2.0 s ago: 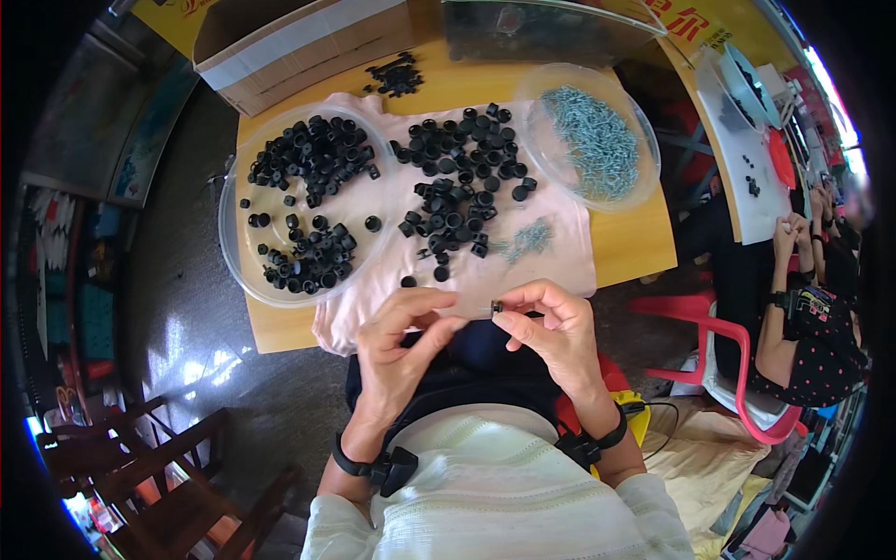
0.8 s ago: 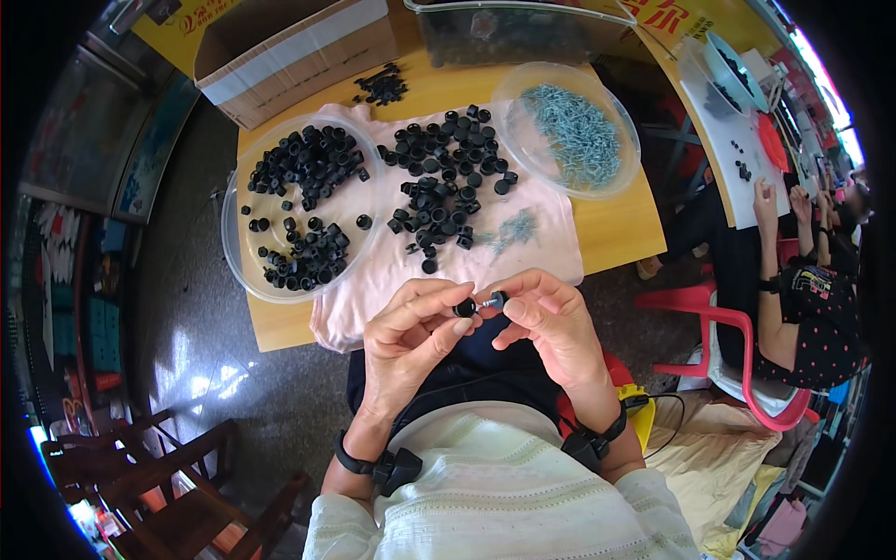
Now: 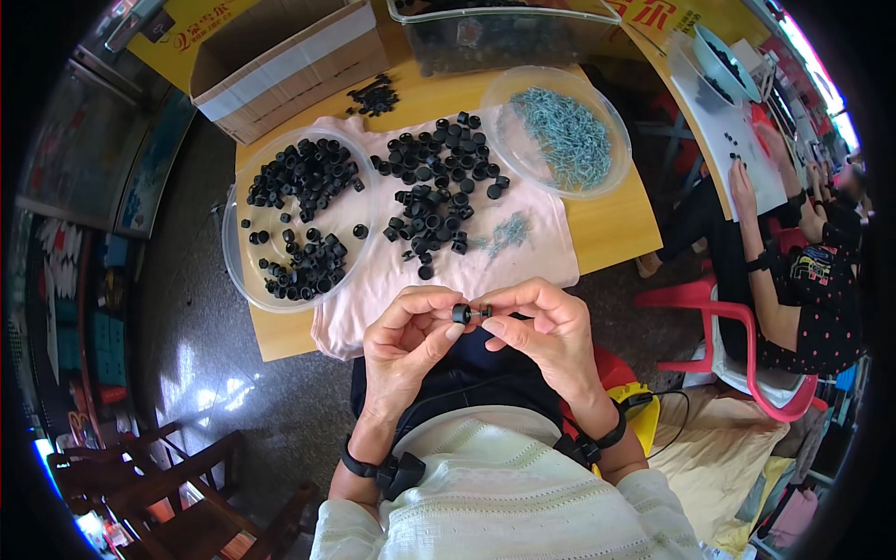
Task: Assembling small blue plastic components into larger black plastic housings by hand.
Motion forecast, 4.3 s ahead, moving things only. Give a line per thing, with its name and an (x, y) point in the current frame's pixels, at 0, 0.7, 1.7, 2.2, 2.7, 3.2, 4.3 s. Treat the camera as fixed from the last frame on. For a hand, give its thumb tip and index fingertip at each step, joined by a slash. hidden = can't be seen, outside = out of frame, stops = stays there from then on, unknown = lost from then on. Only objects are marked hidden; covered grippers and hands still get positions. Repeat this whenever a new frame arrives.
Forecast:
small black plastic cap: (486, 311) (466, 306) (472, 305) (476, 299) (467, 287) (465, 285) (487, 300)
black cylindrical housing: (461, 314) (444, 305) (462, 310) (466, 307) (463, 290) (459, 288) (485, 304)
thin metal spring: (475, 312) (455, 306) hidden hidden hidden hidden hidden
left hand: (457, 326)/(453, 299) (439, 318)/(433, 292) (458, 328)/(451, 302) (465, 326)/(460, 303) (465, 309)/(454, 294) (460, 309)/(450, 290) (484, 318)/(478, 305)
right hand: (493, 324)/(490, 303) (472, 322)/(475, 300) (485, 319)/(486, 294) (485, 310)/(486, 291) (482, 303)/(479, 275) (482, 301)/(479, 271) (493, 317)/(496, 294)

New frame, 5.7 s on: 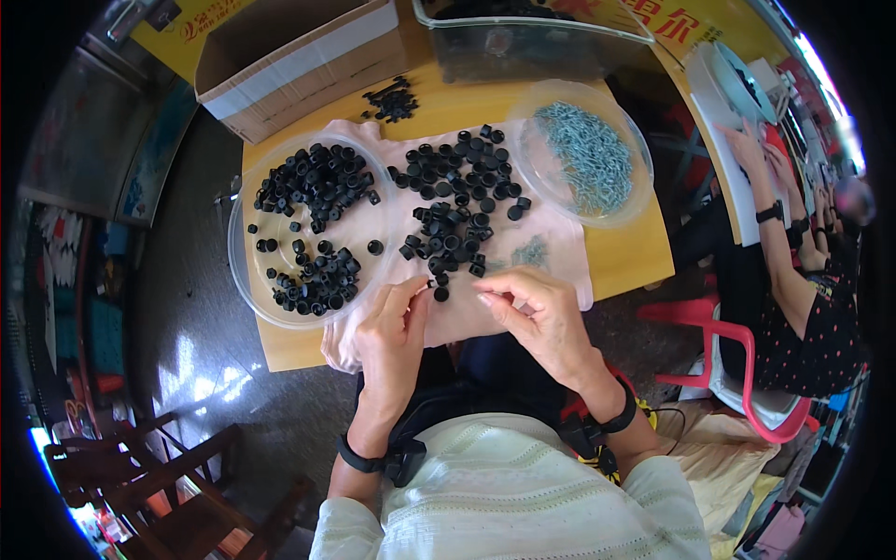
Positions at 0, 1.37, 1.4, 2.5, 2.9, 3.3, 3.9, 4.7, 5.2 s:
small black plastic cap: (430, 284) (540, 301) (537, 302) (502, 338) (501, 307) (500, 313) (511, 332) (473, 332) (462, 327)
black cylindrical housing: (441, 294) (441, 294) (441, 294) (441, 294) (441, 294) (458, 312) (482, 336) (447, 331) (446, 328)
thin metal spring: hidden (521, 315) (521, 316) (500, 311) (493, 310) (484, 315) (497, 335) (459, 332) hidden
left hand: (426, 296)/(421, 277) (513, 321)/(512, 312) (514, 322)/(514, 311) (488, 356)/(490, 339) (438, 306)/(429, 287) (460, 328)/(450, 307) (478, 356)/(475, 328) (433, 339)/(438, 318) (440, 341)/(436, 314)
right hand: (490, 298)/(485, 282) (557, 302)/(536, 293) (554, 304)/(533, 295) (512, 341)/(500, 329) (516, 306)/(501, 302) (510, 322)/(499, 305) (519, 346)/(511, 322) (487, 346)/(481, 321) (470, 343)/(477, 322)

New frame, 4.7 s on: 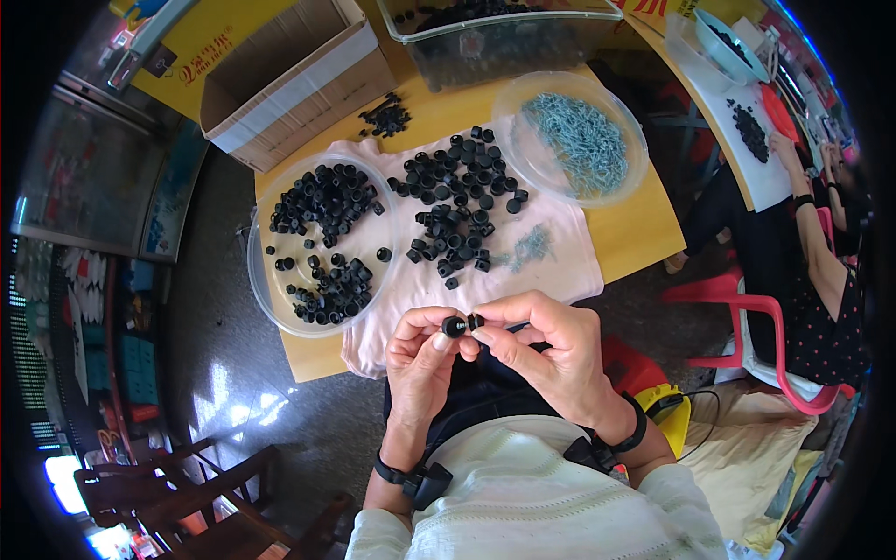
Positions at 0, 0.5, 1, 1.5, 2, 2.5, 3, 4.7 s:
small black plastic cap: (475, 322) (466, 320) (478, 321) (491, 317) (493, 312) (486, 311) (496, 313) hidden
black cylindrical housing: (454, 326) (453, 323) (469, 323) (482, 324) (486, 317) (482, 316) (493, 315) hidden
left hand: (441, 336)/(445, 315) (448, 337)/(443, 312) (466, 339)/(456, 316) (477, 343)/(474, 315) (483, 336)/(479, 316) (479, 333)/(473, 314) (491, 328)/(485, 313) (456, 343)/(456, 330)
right hand: (489, 335)/(482, 311) (475, 335)/(478, 313) (494, 334)/(490, 306) (502, 331)/(500, 306) (508, 322)/(505, 299) (500, 332)/(498, 299) (509, 323)/(506, 303) unknown

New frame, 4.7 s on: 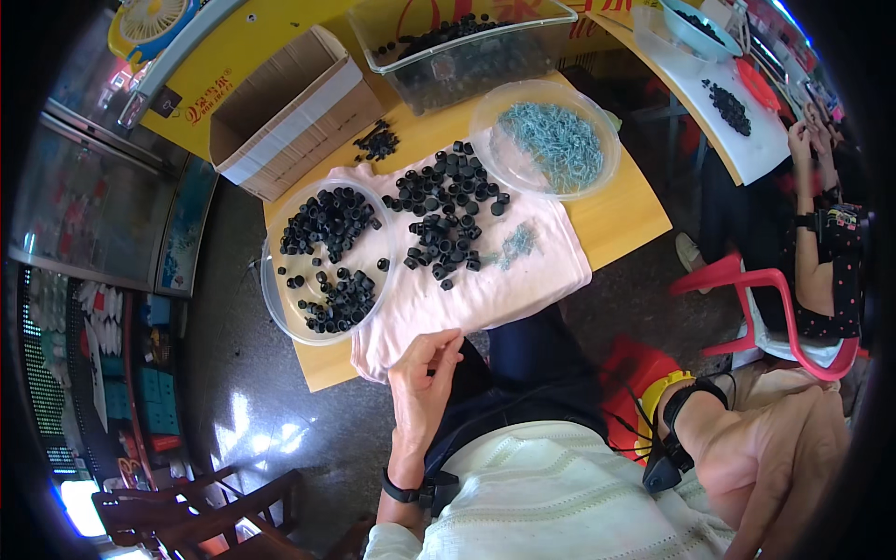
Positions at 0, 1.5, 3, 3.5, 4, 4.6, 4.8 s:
small black plastic cap: (447, 284) (447, 284) (493, 325) (534, 287) (521, 287) (532, 275) (534, 286)
left hand: (457, 344)/(457, 332) (438, 298)/(424, 271) (493, 339)/(486, 314) (492, 274)/(491, 259) (493, 232)/(492, 224) (498, 239)/(496, 231) (499, 287)/(494, 272)

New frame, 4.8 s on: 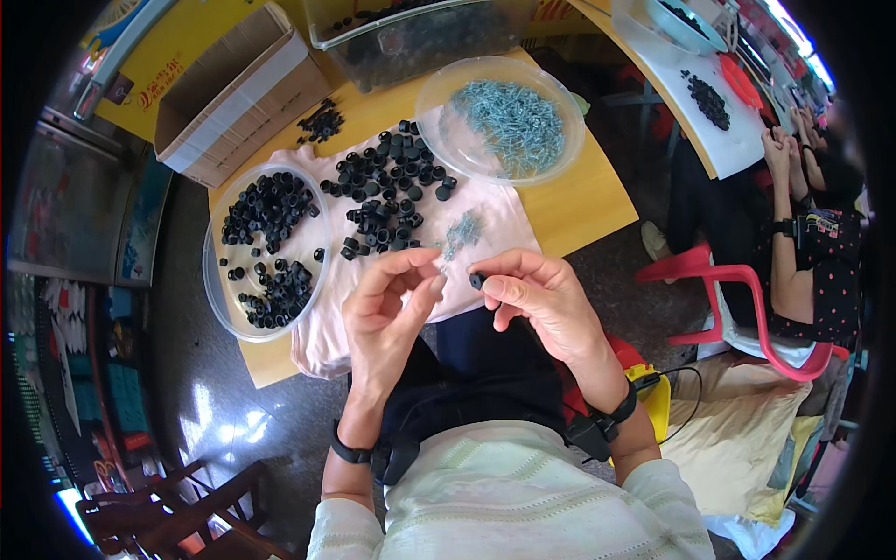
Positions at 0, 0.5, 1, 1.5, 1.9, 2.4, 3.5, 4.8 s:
small black plastic cap: (477, 280) (432, 315) (427, 323) (431, 307) (436, 293) (442, 302) (449, 320) (422, 330)
black cylindrical housing: (387, 279) (387, 279) (387, 279) (387, 279) (387, 279) (408, 308) (416, 339) (414, 336)
thin metal spring: (441, 263) (417, 317) (419, 316) (422, 316) (427, 301) (430, 309) (441, 327) hidden
left hand: (440, 280)/(433, 264) (417, 328)/(403, 318) (416, 340)/(408, 332) (413, 335)/(391, 304) (397, 299)/(378, 274) (416, 324)/(402, 296) (418, 353)/(403, 330) (416, 352)/(402, 330)
right hand: (494, 282)/(475, 270) (447, 312)/(428, 307) (441, 319)/(425, 315) (441, 314)/(432, 306) (446, 297)/(439, 286) (450, 311)/(441, 290) (464, 324)/(446, 306) (427, 344)/(429, 324)

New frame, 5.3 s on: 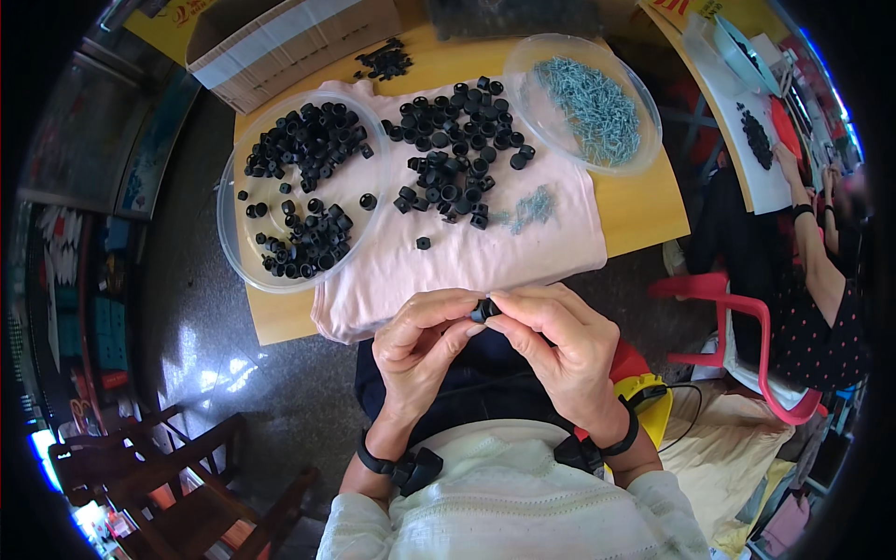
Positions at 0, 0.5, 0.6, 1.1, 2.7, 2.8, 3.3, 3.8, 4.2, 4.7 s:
small black plastic cap: (423, 242) (423, 242) (423, 242) (423, 242) (423, 242) (423, 242) (442, 254) (462, 265) (526, 278) (538, 250)
left hand: (477, 329)/(470, 304) (477, 328)/(475, 302) (479, 330)/(474, 303) (480, 324)/(470, 300) (408, 255)/(408, 221) (413, 247)/(417, 210) (429, 233)/(419, 215) (456, 282)/(453, 258) (509, 291)/(518, 267) (464, 239)/(468, 223)
right hand: (495, 326)/(505, 297) (497, 322)/(504, 297) (497, 323)/(504, 296) (503, 322)/(505, 285) outside outside (499, 225)/(502, 207) (495, 282)/(489, 269) (534, 281)/(520, 271) (539, 267)/(547, 256)

